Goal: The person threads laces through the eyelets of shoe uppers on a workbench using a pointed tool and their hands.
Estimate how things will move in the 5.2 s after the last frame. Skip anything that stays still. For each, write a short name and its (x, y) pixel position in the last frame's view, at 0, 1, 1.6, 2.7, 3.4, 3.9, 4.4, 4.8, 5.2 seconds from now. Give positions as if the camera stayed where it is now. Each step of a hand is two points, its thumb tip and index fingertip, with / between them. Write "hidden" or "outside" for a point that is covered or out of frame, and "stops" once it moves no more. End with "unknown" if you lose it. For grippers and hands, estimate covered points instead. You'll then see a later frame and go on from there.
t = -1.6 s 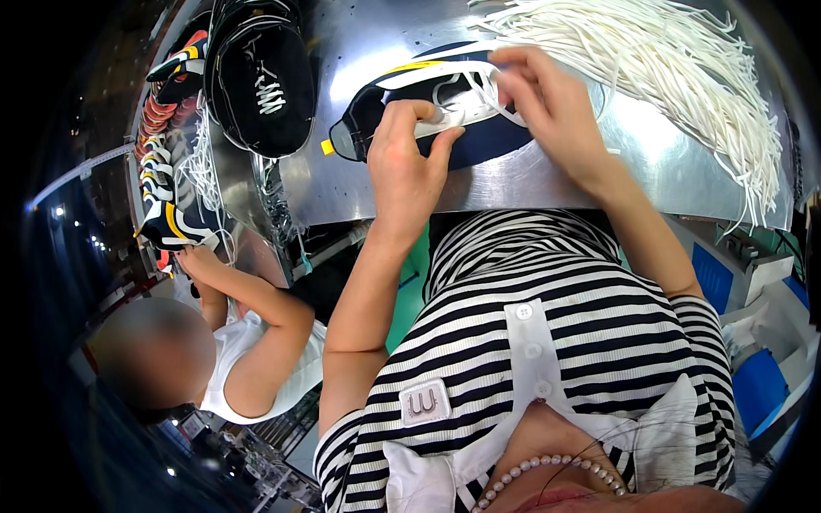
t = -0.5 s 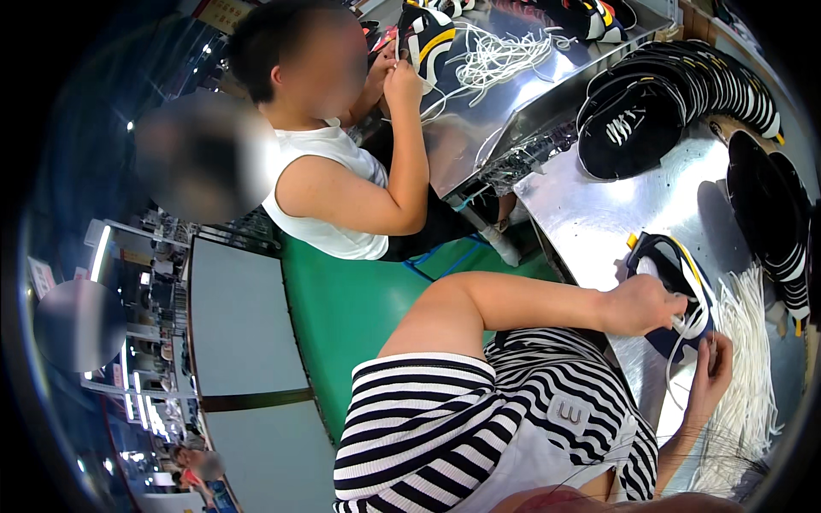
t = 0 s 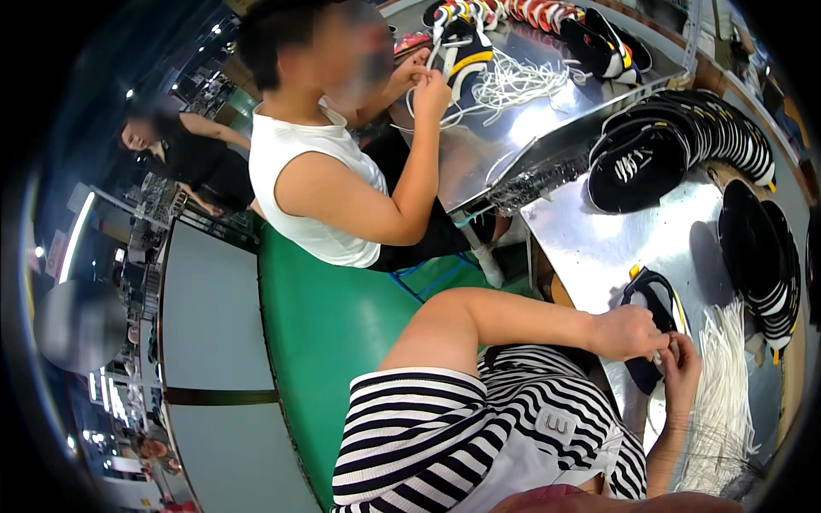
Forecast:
navy and white shoe upper: (654, 321) (693, 284) (702, 285) (727, 264) (720, 286) (717, 288) (716, 288) (697, 268) (663, 306)
pointed lacing tool: hidden (722, 289) hidden (687, 377) (725, 335) (734, 307) (718, 332) (698, 312) hidden
white shoelace: (665, 357) (701, 303) (696, 300) (731, 267) (729, 305) (723, 305) (724, 302) (713, 286) (679, 328)
left hand: (648, 348)/(657, 338) (696, 283)/(696, 265) (697, 293)/(705, 279) (719, 275)/(720, 267) (713, 299)/(718, 293) (712, 309)/(713, 297) (713, 308)/(713, 296) (696, 310)/(693, 304) (657, 339)/(656, 326)
right hand: (664, 336)/(667, 326) (718, 288)/(716, 285) (703, 294)/(711, 296) (684, 377)/(689, 370) (718, 329)/(717, 322) (731, 302)/(739, 296) (718, 328)/(718, 329) (700, 317)/(696, 318) (684, 369)/(685, 360)

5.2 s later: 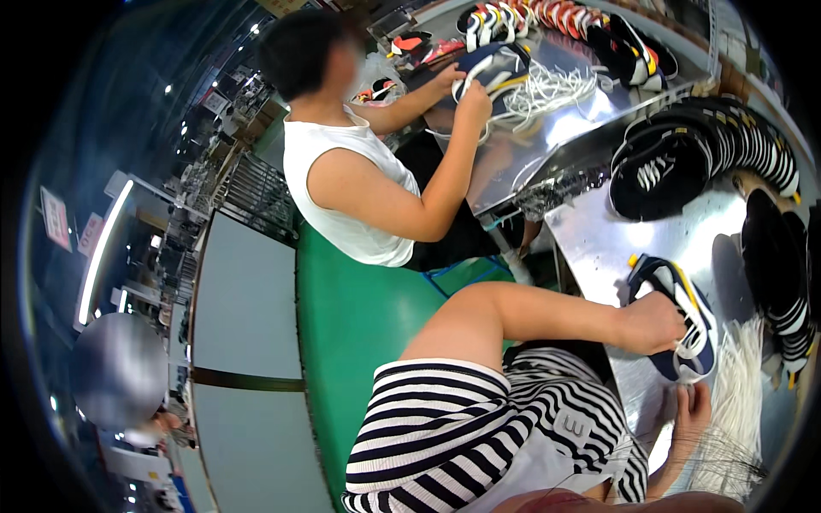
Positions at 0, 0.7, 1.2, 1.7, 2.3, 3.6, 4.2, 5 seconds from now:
navy and white shoe upper: (676, 318) (661, 306) (684, 306) (742, 334) (720, 306) (690, 310) (713, 290) (733, 311)
pointed lacing tool: hidden hidden hidden (783, 347) (748, 330) hidden (744, 323) (714, 342)
white shoelace: (689, 340) (668, 355) (696, 327) (746, 344) (726, 320) (697, 332) (720, 303) (737, 315)
left hand: (668, 349)/(668, 337) (659, 341)/(659, 333) (666, 333)/(667, 324) (723, 346)/(727, 339) (731, 301)/(733, 283) (699, 314)/(711, 296) (717, 298)/(723, 279) (742, 292)/(741, 284)
right hand: (693, 383)/(696, 375) (674, 340)/(678, 331) (794, 335)/(802, 325) (782, 338)/(785, 333) (742, 317)/(741, 313) (711, 339)/(715, 332) (734, 313)/(740, 305) (713, 340)/(720, 332)

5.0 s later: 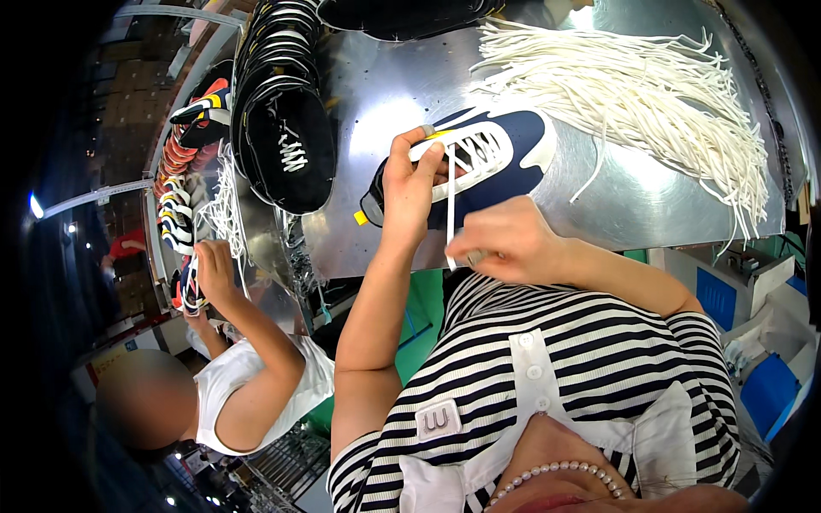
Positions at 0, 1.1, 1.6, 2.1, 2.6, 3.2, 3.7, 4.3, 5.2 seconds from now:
navy and white shoe upper: (464, 162) (460, 179) (463, 173) (462, 186) (451, 207) (460, 218) (488, 235) (513, 258) (456, 203)
pointed lacing tool: (472, 255) (492, 188) (493, 201) (503, 141) (481, 166) (531, 158) hidden hidden (562, 170)
white shoelace: (462, 173) (481, 163) (486, 164) (489, 177) (478, 187) (480, 200) (498, 239) (540, 254) (473, 204)
left hand: (437, 146)/(432, 134) (468, 208)/(452, 198) (469, 205)/(459, 191) (469, 225)/(457, 214) (458, 233)/(431, 216) (443, 254)/(435, 242) (425, 288)/(426, 275) (432, 399)/(399, 368) (395, 232)/(409, 207)
right hand: (471, 251)/(458, 246) (474, 200)/(478, 189) (485, 201)/(495, 200) (487, 150)/(491, 142) (484, 176)/(481, 166) (516, 166)/(513, 165) (512, 247)/(492, 248) (456, 286)/(441, 279) (540, 178)/(529, 173)

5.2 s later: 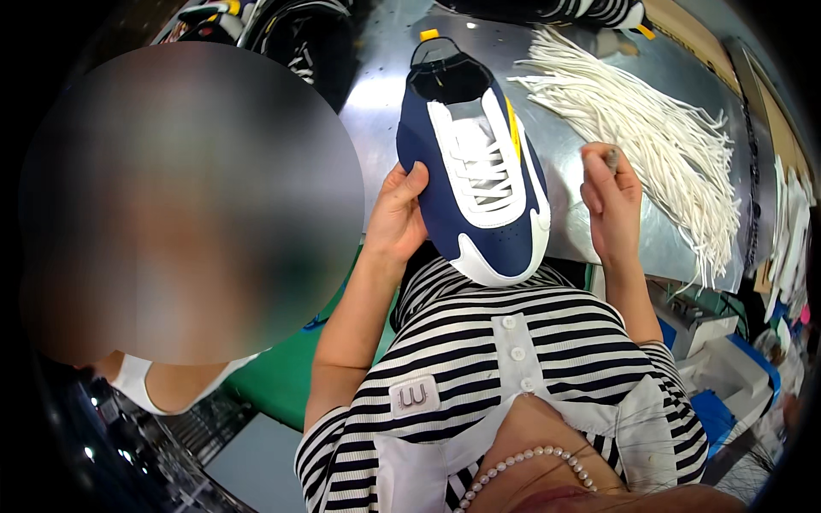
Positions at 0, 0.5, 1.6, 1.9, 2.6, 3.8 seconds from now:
navy and white shoe upper: (472, 164) (474, 153) (284, 58) (304, 55) stops
navy and white shoe upper: outside outside outside outside (434, 111) (449, 124)
pointed lacing tool: (612, 159) (514, 170) (589, 181) (534, 161) (378, 383) (552, 133)
white shoelace: (484, 173) (485, 164) (289, 60) (299, 59) stops
white shoelace: hidden hidden (621, 130) (664, 91) (429, 477) (532, 155)
left hand: (418, 167)/(437, 146) (446, 164)/(455, 146) (336, 24)/(315, 3) outside (471, 180)/(475, 141) (513, 123)/(522, 126)
right hand: (589, 159)/(579, 152) (496, 177)/(506, 166) (591, 193)/(594, 181) (524, 183)/(525, 159) (376, 408)/(355, 375) (522, 134)/(543, 121)

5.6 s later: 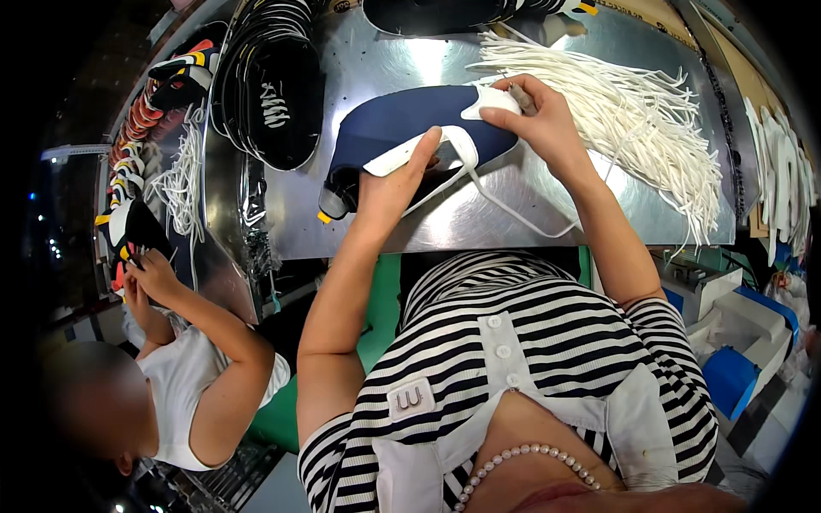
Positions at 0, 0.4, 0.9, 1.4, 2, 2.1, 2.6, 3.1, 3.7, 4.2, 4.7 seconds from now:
navy and white shoe upper: (417, 144) (404, 121) (296, 44) (428, 112) (403, 102) (403, 102) (403, 102) (411, 135) (404, 180) stops
pointed lacing tool: (520, 95) (502, 130) (578, 201) (610, 207) (569, 220) (580, 202) (495, 258) (641, 200) (543, 169) (495, 93) (491, 172)
white shoelace: (475, 180) (429, 127) (368, 130) (462, 108) (408, 80) (408, 80) (408, 80) (453, 118) (473, 193) (443, 145) (438, 160)
white shoelace: hidden hidden (629, 155) (642, 169) (616, 162) (609, 150) (659, 116) hidden hidden hidden hidden
left hand: (433, 134)/(435, 141) (461, 146)/(457, 131) (388, 78)/(370, 61) (506, 111)/(505, 94) (665, 126)/(656, 135) (663, 120)/(650, 129) (685, 115)/(677, 104) (428, 162)/(409, 149) (424, 216)/(416, 200) (461, 178)/(439, 178) (454, 168)/(432, 174)
right hand: (486, 112)/(494, 93) (489, 140)/(494, 129) (575, 208)/(576, 203) (607, 218)/(603, 209) (574, 226)/(574, 216) (585, 214)/(584, 203) (507, 277)/(502, 264) (614, 208)/(609, 207) (509, 174)/(496, 164) (464, 104)/(458, 98) (494, 174)/(492, 172)

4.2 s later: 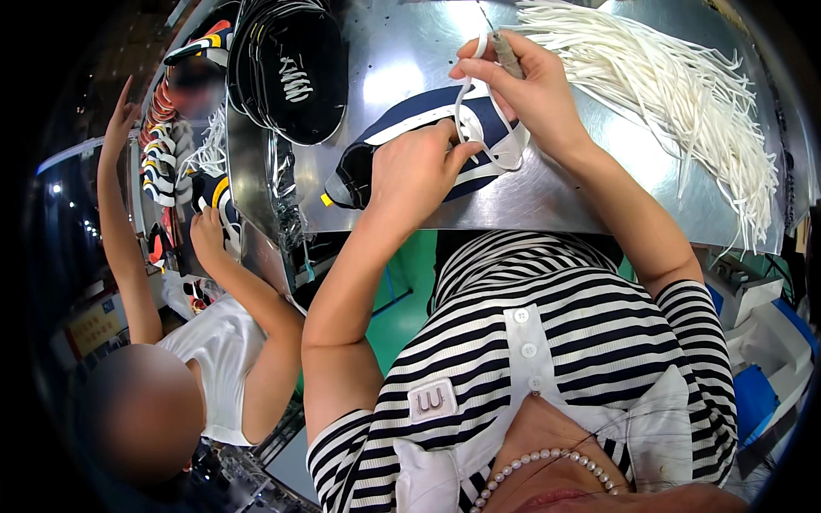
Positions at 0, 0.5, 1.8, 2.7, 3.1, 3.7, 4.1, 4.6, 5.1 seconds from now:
navy and white shoe upper: (430, 144) (427, 144) (447, 149) (447, 141) (450, 143) (526, 142) (476, 124) (457, 124) (454, 138)
pointed lacing tool: (504, 51) (511, 141) (531, 85) (529, 117) (543, 118) (571, 112) (590, 108) (536, 98) (518, 106)
white shoelace: (470, 109) (466, 124) (527, 184) (506, 190) (504, 183) (487, 153) (424, 131) (492, 130) (492, 148)
left hand: (477, 147)/(455, 146) (470, 136)/(448, 143) (440, 266)/(456, 249) (458, 166)/(463, 174) (451, 166)/(455, 165) (373, 227)/(367, 216) (325, 168)/(329, 164) (480, 106)/(468, 89) (480, 94)/(491, 127)
right hand: (467, 65)/(463, 59) (513, 143)/(512, 141) (537, 106)/(528, 90) (495, 129)/(514, 107) (514, 126)/(525, 115) (607, 210)/(614, 176) (558, 110)/(568, 102) (504, 111)/(498, 100) (502, 116)/(508, 86)

